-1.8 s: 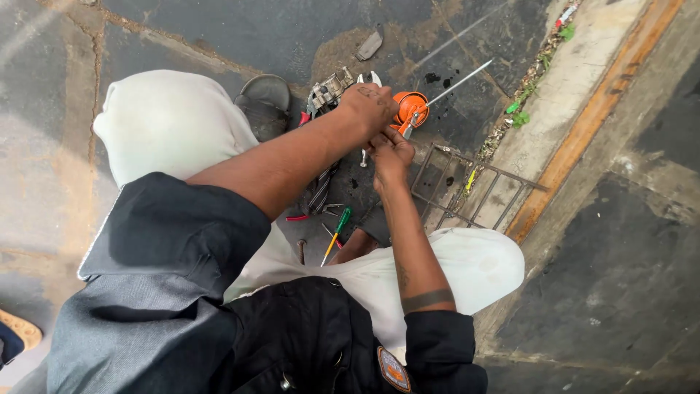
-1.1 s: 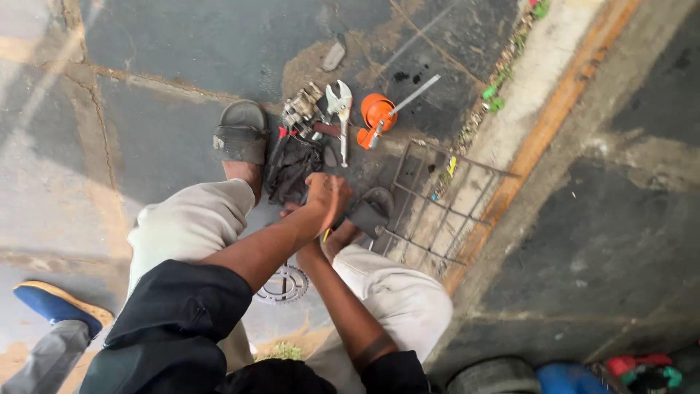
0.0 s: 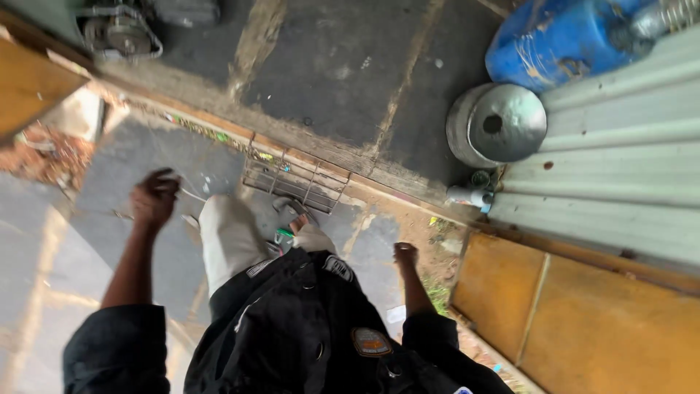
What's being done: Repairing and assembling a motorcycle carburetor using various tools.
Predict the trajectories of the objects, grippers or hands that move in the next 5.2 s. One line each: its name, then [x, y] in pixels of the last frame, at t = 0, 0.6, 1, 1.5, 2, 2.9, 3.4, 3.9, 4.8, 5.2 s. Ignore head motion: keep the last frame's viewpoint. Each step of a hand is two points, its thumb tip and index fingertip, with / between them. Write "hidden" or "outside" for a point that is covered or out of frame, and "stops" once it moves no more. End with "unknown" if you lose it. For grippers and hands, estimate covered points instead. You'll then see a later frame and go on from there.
left hand: [176, 182]/[171, 173] [218, 174]/[208, 167] outside outside outside outside outside outside outside outside
right hand: [394, 244]/[395, 244] [338, 215]/[339, 216] outside [369, 162]/[368, 173] [482, 30]/[477, 35] outside outside outside outside outside

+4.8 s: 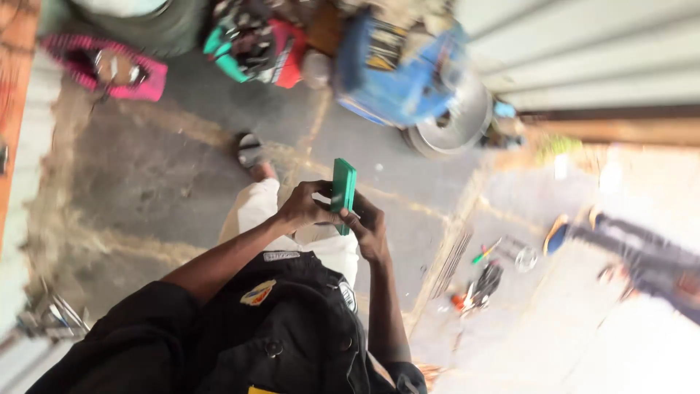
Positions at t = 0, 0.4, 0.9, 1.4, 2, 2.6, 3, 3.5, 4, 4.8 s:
green plastic hex key case: [343, 195] [449, 319] [534, 372] [627, 385] outside outside [637, 354] [658, 321] [656, 338] [594, 354]
left hand: [343, 224]/[343, 194] [433, 344]/[438, 303] [514, 390]/[511, 360] [621, 378]/[614, 368] [623, 383]/[613, 381] outside/[633, 393] [644, 339]/[631, 333] [676, 310]/[665, 307] [669, 327]/[659, 326] [610, 351]/[601, 347]
right hand: [348, 206]/[350, 184] [462, 348]/[451, 324] outside/[534, 381] outside/[608, 391] outside outside [642, 384]/[626, 378] [662, 327]/[640, 328] [668, 329]/[643, 345] [615, 354]/[595, 355]

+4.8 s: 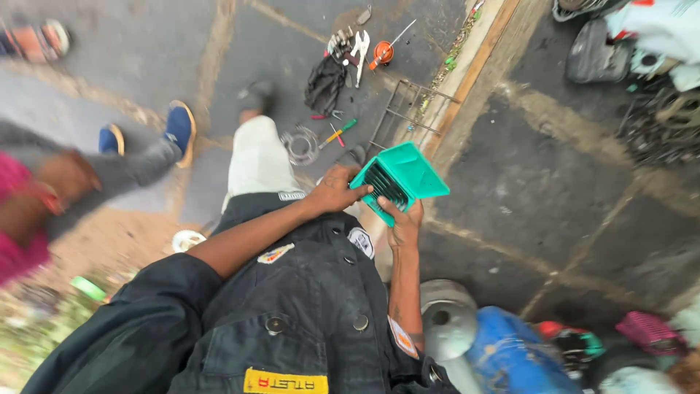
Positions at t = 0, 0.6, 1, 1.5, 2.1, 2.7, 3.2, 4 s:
green plastic hex key case: [397, 182] [366, 119] [381, 97] [368, 103] [374, 102] stops
silver metal caliper-like motorcycle part: [340, 44] [340, 44] [340, 44] [347, 36] [352, 49] [364, 65] [363, 75] [375, 65]
left hand: [371, 189]/[366, 179] [347, 118]/[347, 103] [360, 95]/[357, 93] [348, 51]/[348, 41] [355, 51]/[354, 42] [362, 49]/[355, 62] [353, 68]/[370, 56] [367, 51]/[379, 45]
right hand: [380, 200]/[395, 179] [353, 118]/[367, 112] [372, 92]/[382, 82] [376, 109]/[383, 92] [382, 106]/[390, 92] [351, 84]/[360, 65] [356, 87]/[366, 68] [363, 77]/[375, 63]

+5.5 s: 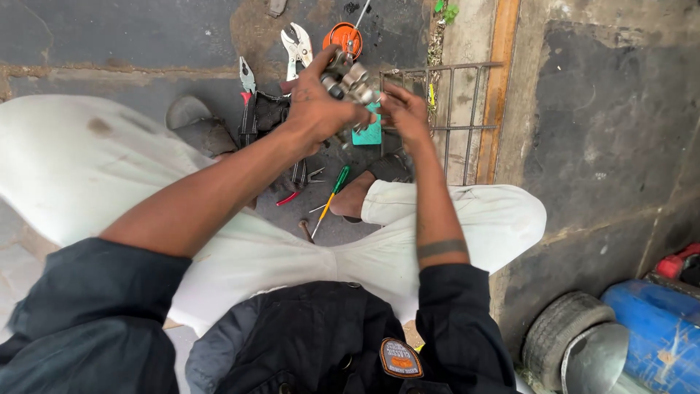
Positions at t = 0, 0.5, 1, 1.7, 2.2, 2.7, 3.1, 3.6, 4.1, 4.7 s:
green plastic hex key case: [367, 128] [365, 115] [357, 114] [357, 113] [357, 112] [354, 111] [352, 116] [352, 114] [344, 114] [352, 110]
silver metal caliper-like motorcycle part: [347, 85] [345, 121] [349, 112] [347, 114] [349, 114] [348, 115] [350, 116] [350, 121] [350, 120] [349, 114]
left hand: [371, 122]/[340, 48] [361, 152]/[349, 94] [363, 139]/[344, 84] [363, 143]/[343, 89] [365, 143]/[345, 90] [364, 143]/[342, 91] [365, 145]/[345, 93] [363, 150]/[345, 97] [366, 145]/[351, 98] [366, 139]/[351, 93]
right hand: [383, 105]/[384, 91] [367, 137]/[383, 123] [341, 148]/[338, 137] [351, 133]/[371, 122] [351, 135]/[376, 112] [350, 133]/[377, 115] [347, 134]/[366, 120] [344, 133]/[364, 114] [349, 126]/[366, 116] [350, 125]/[355, 121]

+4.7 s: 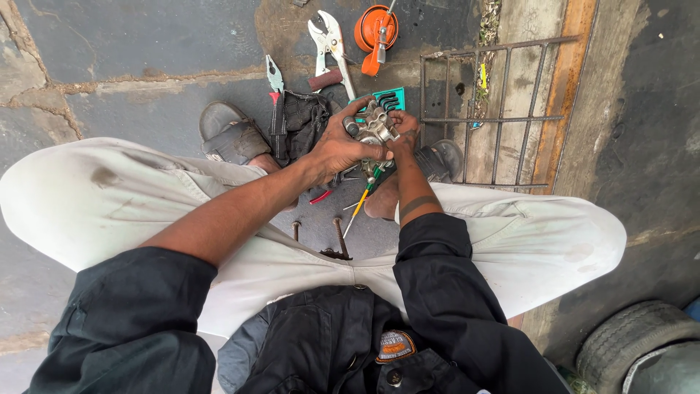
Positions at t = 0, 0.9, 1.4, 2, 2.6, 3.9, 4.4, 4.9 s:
green plastic hex key case: [385, 103] [367, 114] stops
silver metal caliper-like motorcycle part: [370, 126] [386, 149] [389, 152] [382, 153] [387, 155] [377, 149] [353, 111] [357, 116]
large black hex key: hidden [460, 52] [444, 150] [410, 160] [413, 164] [406, 156] [411, 135] [415, 134]
left hand: [387, 157]/[374, 99] [410, 188]/[378, 112] [416, 192]/[388, 107] [414, 191]/[382, 111] [416, 198]/[381, 116] [406, 189]/[360, 100] [391, 148]/[311, 54] [382, 148]/[318, 53]
right hand: [384, 119]/[389, 113] [440, 66]/[455, 49] [474, 154]/[498, 143] [425, 162]/[435, 157] [416, 167]/[425, 165] [415, 169]/[421, 163] [421, 164]/[412, 132] [430, 156]/[412, 141]

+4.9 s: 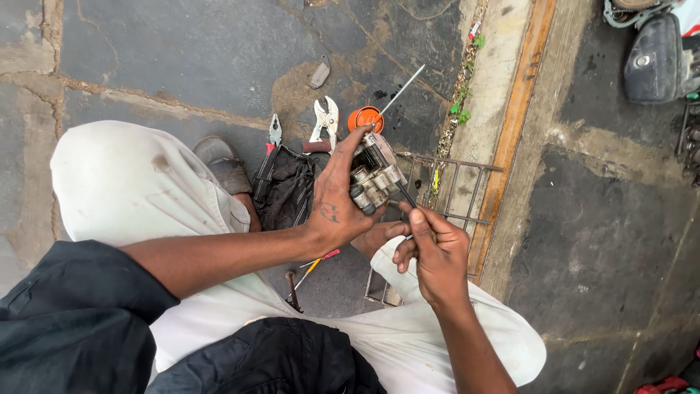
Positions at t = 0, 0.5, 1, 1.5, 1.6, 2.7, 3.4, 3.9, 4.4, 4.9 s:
silver metal caliper-like motorcycle part: [374, 173] [377, 166] [390, 177] [397, 182] [396, 179] [380, 156] [394, 93] [419, 76] [411, 89] [406, 94]
large black hex key: [407, 198] [410, 201] [413, 214] [411, 218] [411, 213] [412, 194] [443, 131] [451, 134] [438, 146] [433, 153]
left hand: [383, 202]/[363, 123] [385, 197]/[370, 115] [400, 216]/[397, 133] [383, 221]/[409, 136] [378, 217]/[405, 135] [388, 191]/[382, 109] [416, 150]/[391, 35] [438, 147]/[442, 10] [434, 107]/[436, 37] [431, 128]/[431, 47]
right hand: [417, 216]/[401, 204] [407, 224]/[392, 216] [392, 240]/[391, 234] [386, 233]/[394, 232] [388, 228]/[398, 230] [410, 215]/[411, 209] [473, 158]/[458, 163] [473, 157]/[461, 173] [459, 168]/[447, 185] [444, 175]/[443, 189]

